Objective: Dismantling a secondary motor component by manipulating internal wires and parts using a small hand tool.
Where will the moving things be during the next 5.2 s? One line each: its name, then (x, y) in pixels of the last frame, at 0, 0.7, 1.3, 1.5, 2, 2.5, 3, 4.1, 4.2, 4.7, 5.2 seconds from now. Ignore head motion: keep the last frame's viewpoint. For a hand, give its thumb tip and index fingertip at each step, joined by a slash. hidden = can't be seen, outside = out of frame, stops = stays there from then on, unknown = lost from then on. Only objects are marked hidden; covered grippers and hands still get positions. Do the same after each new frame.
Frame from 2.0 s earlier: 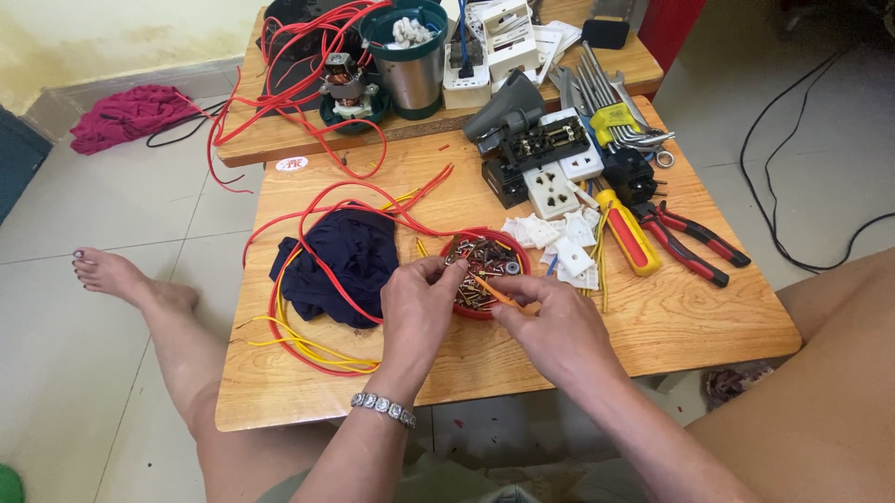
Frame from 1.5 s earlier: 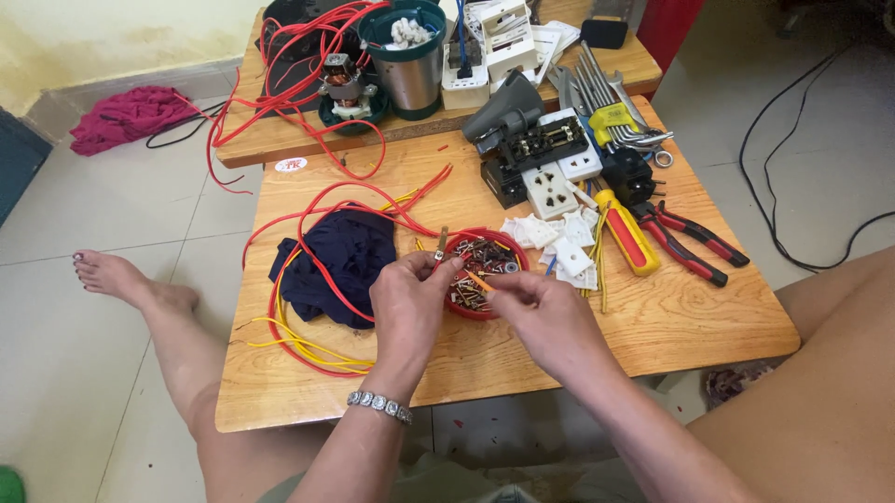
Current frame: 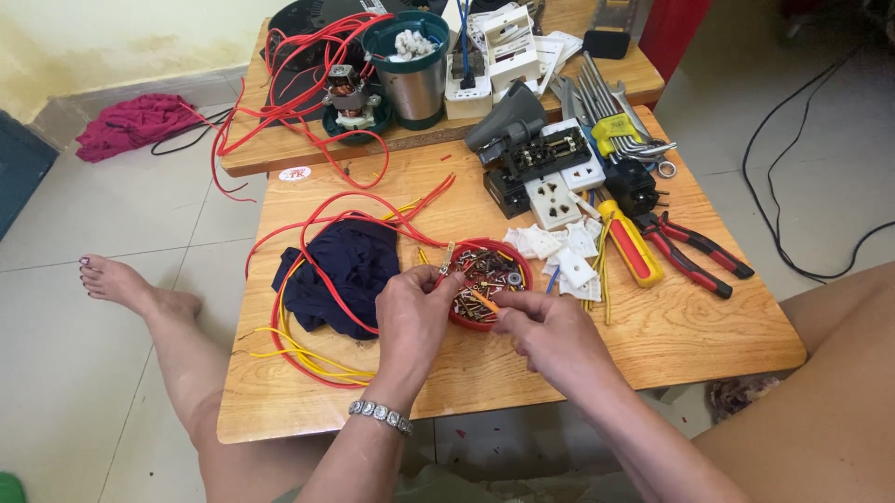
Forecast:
small component with brass prongs: (446, 265) (447, 268) (450, 270) (450, 268) (450, 269) (452, 269) (446, 273) (427, 272) (426, 272) (421, 271) (429, 272)
left hand: (456, 278)/(454, 292) (461, 279)/(455, 296) (460, 281)/(455, 297) (460, 281)/(456, 297) (461, 281)/(456, 295) (464, 282)/(458, 293) (469, 280)/(455, 283) (461, 273)/(454, 274) stops
right hand: (505, 320)/(496, 303) (500, 330)/(496, 309) (505, 322)/(494, 324) (502, 328)/(495, 312) (502, 326)/(500, 312) (506, 330)/(497, 308) (506, 321)/(495, 308) (499, 328)/(495, 311) (498, 327)/(494, 312) (502, 312)/(495, 314) (502, 307)/(497, 319)

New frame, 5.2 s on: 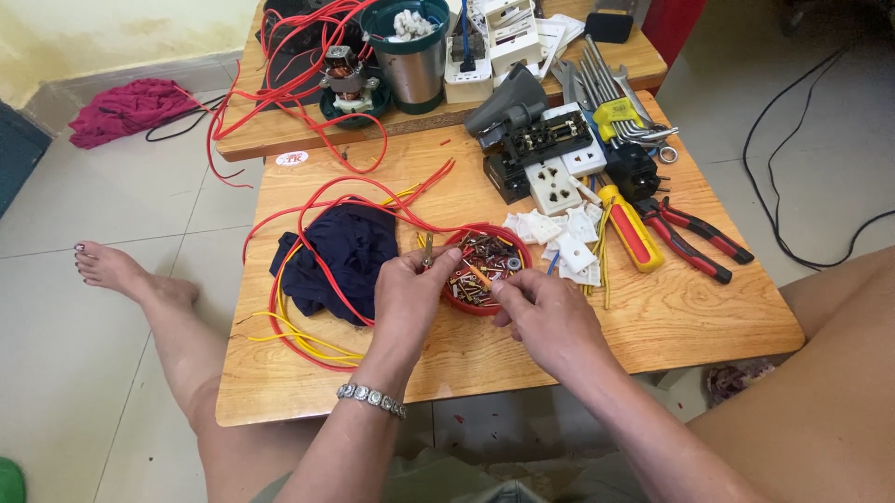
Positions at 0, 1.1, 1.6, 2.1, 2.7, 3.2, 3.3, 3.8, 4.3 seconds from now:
right hand: (500, 292)/(496, 304) (486, 301)/(500, 290) (489, 305)/(499, 293) (490, 296)/(492, 295) (500, 288)/(488, 300) (499, 286)/(488, 298) (488, 296)/(492, 293) (486, 306)/(492, 297) (486, 304)/(490, 303)

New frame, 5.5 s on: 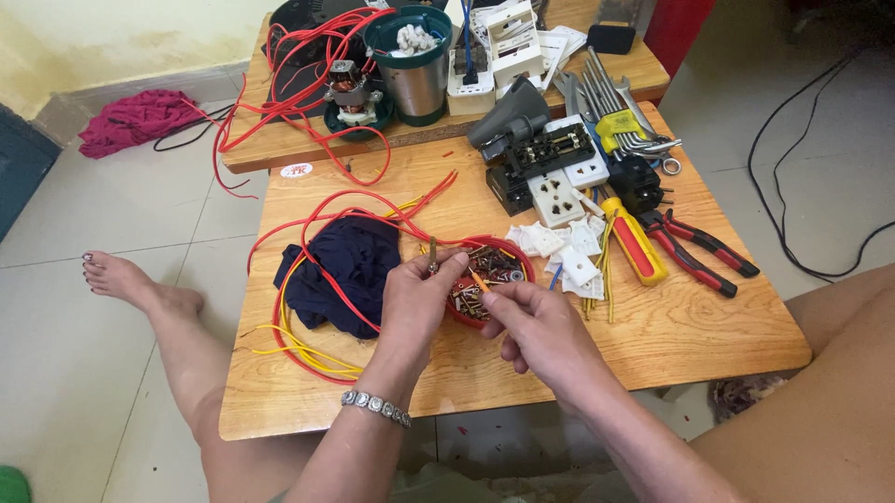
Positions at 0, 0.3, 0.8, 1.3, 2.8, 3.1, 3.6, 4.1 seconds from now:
small orange screwdriver: (484, 288) (486, 289) (510, 328) (491, 294) (502, 281) (527, 314) (523, 317) (513, 320)
small component with brass prongs: (434, 261) (434, 261) (430, 263) (433, 266) (439, 269) (443, 269) (454, 265) (457, 252)
left hand: (466, 261)/(468, 253) (471, 261)/(469, 254) (468, 260)/(467, 252) (472, 261)/(469, 255) (469, 271)/(466, 265) (471, 275)/(467, 266) (474, 280)/(457, 255) (464, 266)/(456, 247)
right hand: (494, 300)/(486, 305) (495, 299)/(483, 309) (493, 303)/(483, 305) (492, 305)/(494, 308) (505, 291)/(500, 299) (516, 282)/(509, 291) (509, 282)/(504, 293) (497, 292)/(493, 297)

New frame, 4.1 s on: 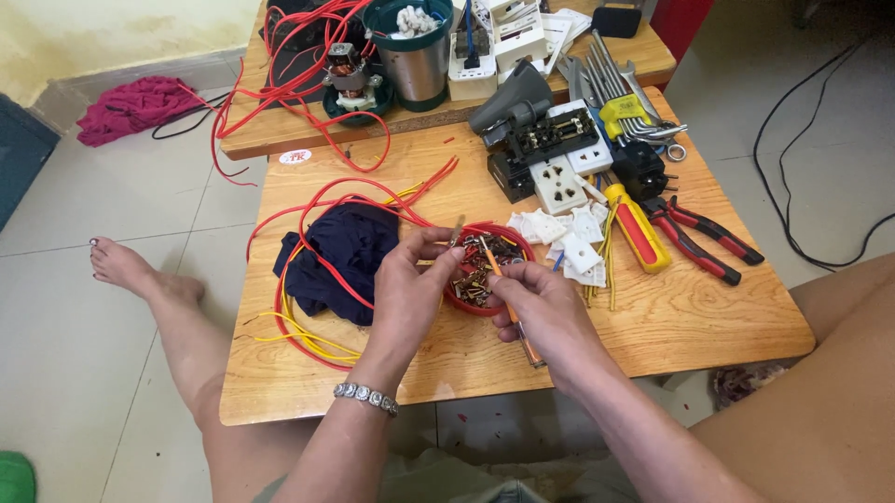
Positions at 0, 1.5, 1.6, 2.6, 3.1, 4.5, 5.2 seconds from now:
small component with brass prongs: (454, 240) (453, 239) (453, 237) (460, 239) (464, 244) (470, 261) (472, 257)
left hand: (461, 255)/(454, 235) (439, 244)/(457, 241) (443, 246)/(456, 239) (459, 254)/(462, 240) (457, 259)/(463, 241) (465, 270)/(480, 256) (461, 261)/(479, 251)
right hand: (494, 280)/(491, 286) (486, 283)/(469, 289) (487, 283)/(470, 288) (486, 286)/(473, 292) (492, 282)/(476, 290) (498, 297)/(489, 306) (498, 290)/(478, 307)

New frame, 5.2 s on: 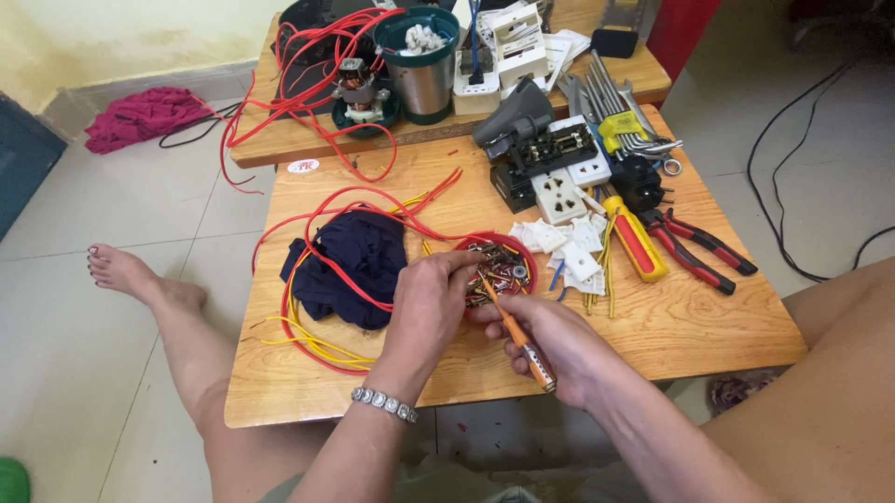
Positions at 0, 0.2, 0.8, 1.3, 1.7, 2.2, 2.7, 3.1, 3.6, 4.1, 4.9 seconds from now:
small orange screwdriver: (515, 330) (506, 343) (520, 331) (502, 293) (507, 295) (508, 295) (504, 291) (510, 289) (561, 319) (569, 329) (559, 318)
small component with brass prongs: (478, 264) (481, 266) (481, 269) (485, 273) (489, 274) (492, 276) stops
left hand: (468, 268)/(485, 258) (472, 272)/(488, 264) (471, 272)/(487, 261) (478, 273)/(495, 262) (482, 275)/(498, 265) (481, 279)/(495, 268) (484, 280)/(493, 267) (486, 281)/(491, 269) (491, 286)/(497, 274) (488, 285)/(493, 276) (490, 283)/(490, 282)
right hand: (504, 296)/(484, 313) (488, 302)/(481, 319) (500, 294)/(490, 309) (506, 307)/(494, 306) (509, 310)/(504, 300) (504, 313)/(511, 299) (508, 305)/(507, 297) (506, 302)/(509, 290) (517, 278)/(516, 275) (546, 262)/(539, 267) (503, 279)/(503, 273)

